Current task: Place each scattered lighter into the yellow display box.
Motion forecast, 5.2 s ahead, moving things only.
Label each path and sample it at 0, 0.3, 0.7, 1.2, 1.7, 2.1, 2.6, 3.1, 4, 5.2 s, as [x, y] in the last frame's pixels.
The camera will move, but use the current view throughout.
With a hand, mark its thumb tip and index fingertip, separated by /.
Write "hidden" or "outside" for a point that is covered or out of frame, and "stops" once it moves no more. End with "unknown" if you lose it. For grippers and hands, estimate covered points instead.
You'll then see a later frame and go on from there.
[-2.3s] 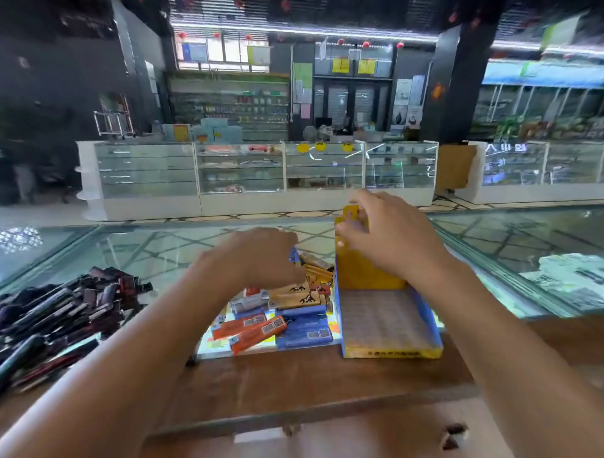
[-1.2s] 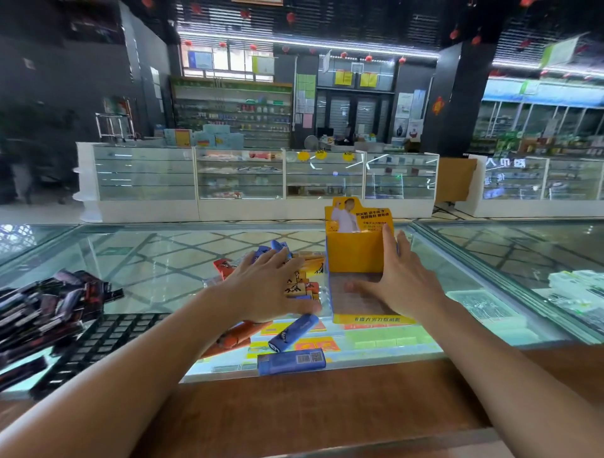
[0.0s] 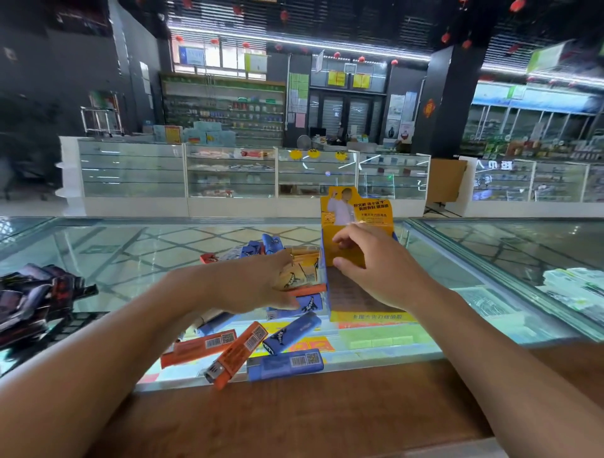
tan lighter: [300, 274] [300, 268] [300, 262] [342, 216] [341, 230] [340, 227] [354, 237] [329, 253] hidden [326, 257]
tan lighter: hidden hidden hidden hidden hidden [312, 268] [322, 292] [310, 253] [294, 239] [330, 244]
tan lighter: hidden hidden hidden hidden hidden hidden hidden hidden [278, 242] [281, 254]
left hand: [299, 304]/[289, 277] [299, 284]/[291, 272] [301, 277]/[292, 268] [296, 278]/[292, 268] [301, 278]/[301, 265] [316, 272]/[316, 266] [311, 302]/[320, 292] [306, 273]/[319, 248] [286, 229]/[289, 245] [281, 227]/[290, 238]
right hand: [335, 258]/[333, 243] [326, 256]/[320, 249] [310, 270]/[305, 257] [360, 230]/[352, 222] [357, 232]/[345, 222] [351, 222]/[341, 231] [358, 223]/[342, 208] [327, 249]/[325, 237] [291, 270]/[311, 246] [338, 236]/[337, 229]

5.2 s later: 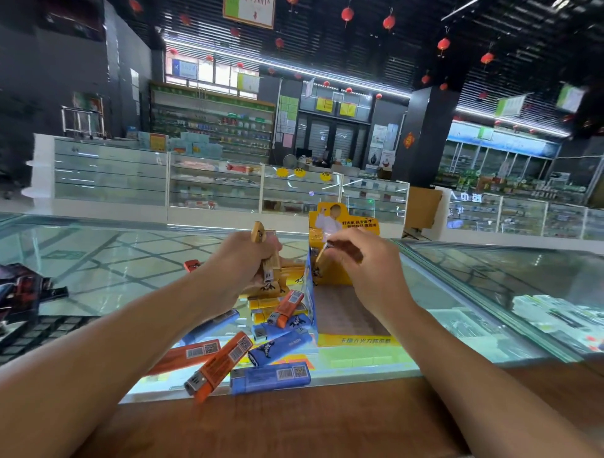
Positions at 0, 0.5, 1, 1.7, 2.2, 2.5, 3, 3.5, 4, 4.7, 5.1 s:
tan lighter: [321, 257] [318, 265] [319, 266] hidden hidden hidden hidden [318, 277] hidden hidden hidden
tan lighter: [258, 235] [255, 229] [262, 232] [297, 242] [322, 261] [322, 269] [320, 275] [319, 282] hidden hidden hidden
tan lighter: [271, 264] [276, 259] [286, 262] [269, 264] [270, 263] [283, 257] [299, 241] [328, 257] [322, 278] hidden hidden
left hand: [273, 237]/[281, 248] [274, 238]/[278, 248] [284, 241]/[280, 252] [289, 238]/[288, 259] [282, 243]/[286, 239] [287, 244]/[288, 240] [281, 236]/[283, 234] [282, 257]/[264, 267] [283, 278]/[276, 281] [227, 354]/[221, 347] [295, 363]/[265, 324]
right hand: [329, 249]/[329, 242] [325, 257]/[321, 243] [327, 259]/[323, 251] [321, 239]/[318, 229] [329, 251]/[325, 248] [324, 256]/[324, 249] [307, 259]/[309, 229] [342, 243]/[336, 232] [318, 265]/[326, 262] [312, 261]/[320, 251] [315, 260]/[321, 253]

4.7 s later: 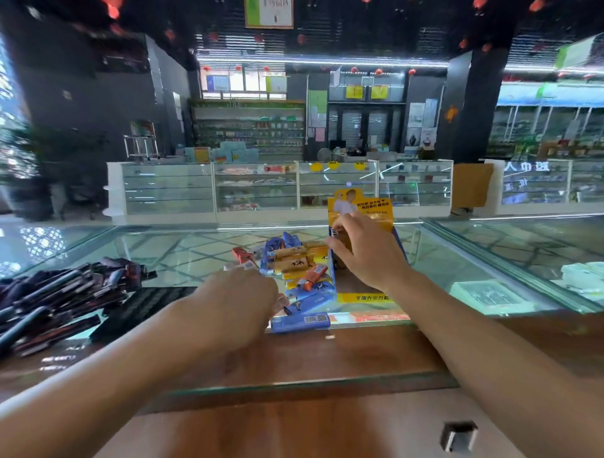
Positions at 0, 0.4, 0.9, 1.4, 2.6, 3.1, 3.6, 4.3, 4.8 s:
orange lighter: hidden hidden hidden hidden [298, 262] [315, 236] [320, 239] [330, 232] [356, 214]
blue lighter: [300, 323] [300, 323] [301, 323] [269, 336] [281, 262] [301, 234] [305, 236] [295, 235] [298, 226]
blue lighter: [308, 302] [308, 302] [308, 308] [276, 320] hidden [307, 225] [311, 227] [301, 228] [298, 226]
left hand: [265, 305]/[261, 302] [314, 308]/[293, 286] [317, 321]/[293, 311] [289, 333]/[262, 315] [294, 273]/[294, 258] [317, 247]/[311, 229] [326, 248]/[310, 228] [317, 239]/[307, 232] [311, 234]/[308, 240]
right hand: [328, 237]/[336, 229] [330, 236]/[337, 231] [332, 237]/[336, 233] [330, 239]/[336, 231] [334, 234]/[338, 228] [336, 232]/[332, 225] [330, 223]/[331, 216] [337, 238]/[329, 222] [362, 212]/[351, 222]

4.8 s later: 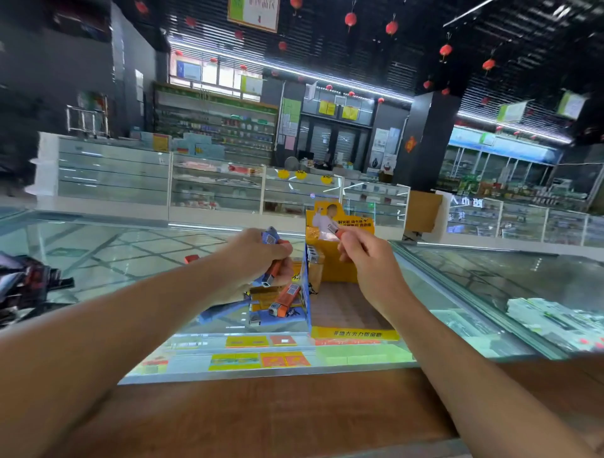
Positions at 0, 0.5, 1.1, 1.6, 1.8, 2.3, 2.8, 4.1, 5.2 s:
orange lighter: [338, 233] [332, 250] [327, 266] [325, 269] stops
orange lighter: [274, 271] [277, 277] [296, 267] [296, 246] [346, 245] [328, 268] [327, 274] stops
blue lighter: [271, 239] [263, 243] [252, 243] [248, 237] [268, 246] [267, 256] [291, 245] [338, 266] hidden
blue lighter: [271, 239] [268, 236] [257, 235] [253, 227] [279, 241] [252, 243] [263, 248] [259, 264] [288, 265]
left hand: [286, 251]/[282, 258] [291, 243]/[286, 259] [280, 244]/[277, 251] [278, 237]/[272, 249] [286, 250]/[284, 266] [270, 238]/[270, 252] [290, 255]/[280, 255] [275, 238]/[275, 240] [284, 248]/[274, 252]
right hand: [346, 232]/[332, 241] [332, 252]/[337, 234] [332, 256]/[333, 245] [314, 244]/[320, 239] [363, 222]/[354, 217] [334, 256]/[332, 246] [328, 239]/[325, 238] [345, 255]/[342, 250] [311, 251]/[307, 242]

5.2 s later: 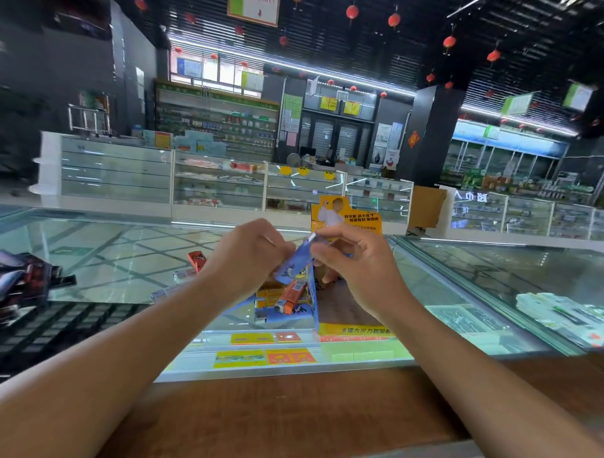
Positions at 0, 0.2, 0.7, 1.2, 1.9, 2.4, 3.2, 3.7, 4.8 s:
orange lighter: [292, 296] [292, 296] [292, 296] [288, 276] [282, 246] hidden hidden hidden [288, 270]
blue lighter: [295, 261] [341, 244] [352, 260] [349, 265] hidden hidden [349, 273] stops
blue lighter: [284, 312] [284, 312] [284, 312] [297, 308] [292, 253] [287, 243] [269, 230] [275, 244] [271, 241]
yellow lighter: hidden hidden hidden hidden [306, 260] [308, 260] [333, 231] [350, 232] [360, 262]
yellow lighter: hidden hidden hidden hidden [283, 250] [277, 241] [261, 230] hidden hidden
left hand: [291, 243]/[280, 247] [298, 273]/[302, 260] [291, 313]/[283, 301] [293, 313]/[282, 296] [313, 270]/[299, 257] [300, 254]/[300, 256] [280, 245]/[280, 247] [283, 261]/[284, 264] [292, 247]/[288, 259]
right hand: [319, 246]/[315, 237] [351, 224]/[346, 219] [354, 247]/[352, 241] [355, 246]/[355, 245] [312, 256]/[311, 239] [324, 255]/[325, 246] [347, 240]/[335, 221] [350, 245]/[357, 211] [367, 248]/[362, 242]

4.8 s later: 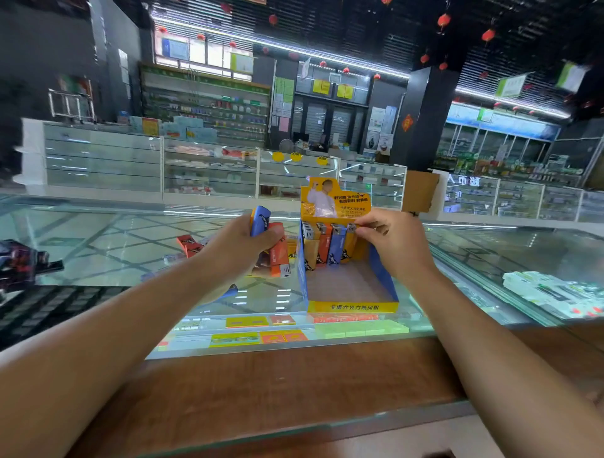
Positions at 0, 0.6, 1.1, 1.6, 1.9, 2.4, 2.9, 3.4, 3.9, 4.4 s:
orange lighter: [277, 250] [288, 223] [342, 220] [329, 244] [328, 246] [327, 249] stops
blue lighter: [260, 222] [248, 208] [262, 235] [281, 232] [294, 234] [303, 227] [361, 197] [348, 223] [340, 244] [340, 247]
yellow lighter: hidden [235, 203] [253, 216] [265, 225] [275, 231] [265, 217] [244, 208] [272, 232] [274, 238] [275, 247]
left hand: [281, 228]/[277, 240] [267, 210]/[264, 219] [273, 227]/[278, 231] [278, 242]/[291, 238] [289, 247]/[297, 245] [283, 231]/[283, 230] [255, 209]/[259, 219] [269, 238]/[272, 235] [282, 238]/[274, 228] [280, 236]/[274, 227]
right hand: [357, 228]/[352, 223] [290, 240]/[300, 222] [360, 203]/[348, 180] [332, 223]/[327, 223] [312, 225]/[310, 213] [320, 226]/[323, 214] [362, 202]/[355, 184] [346, 222]/[350, 207] [350, 231]/[348, 228] [351, 232]/[350, 233]

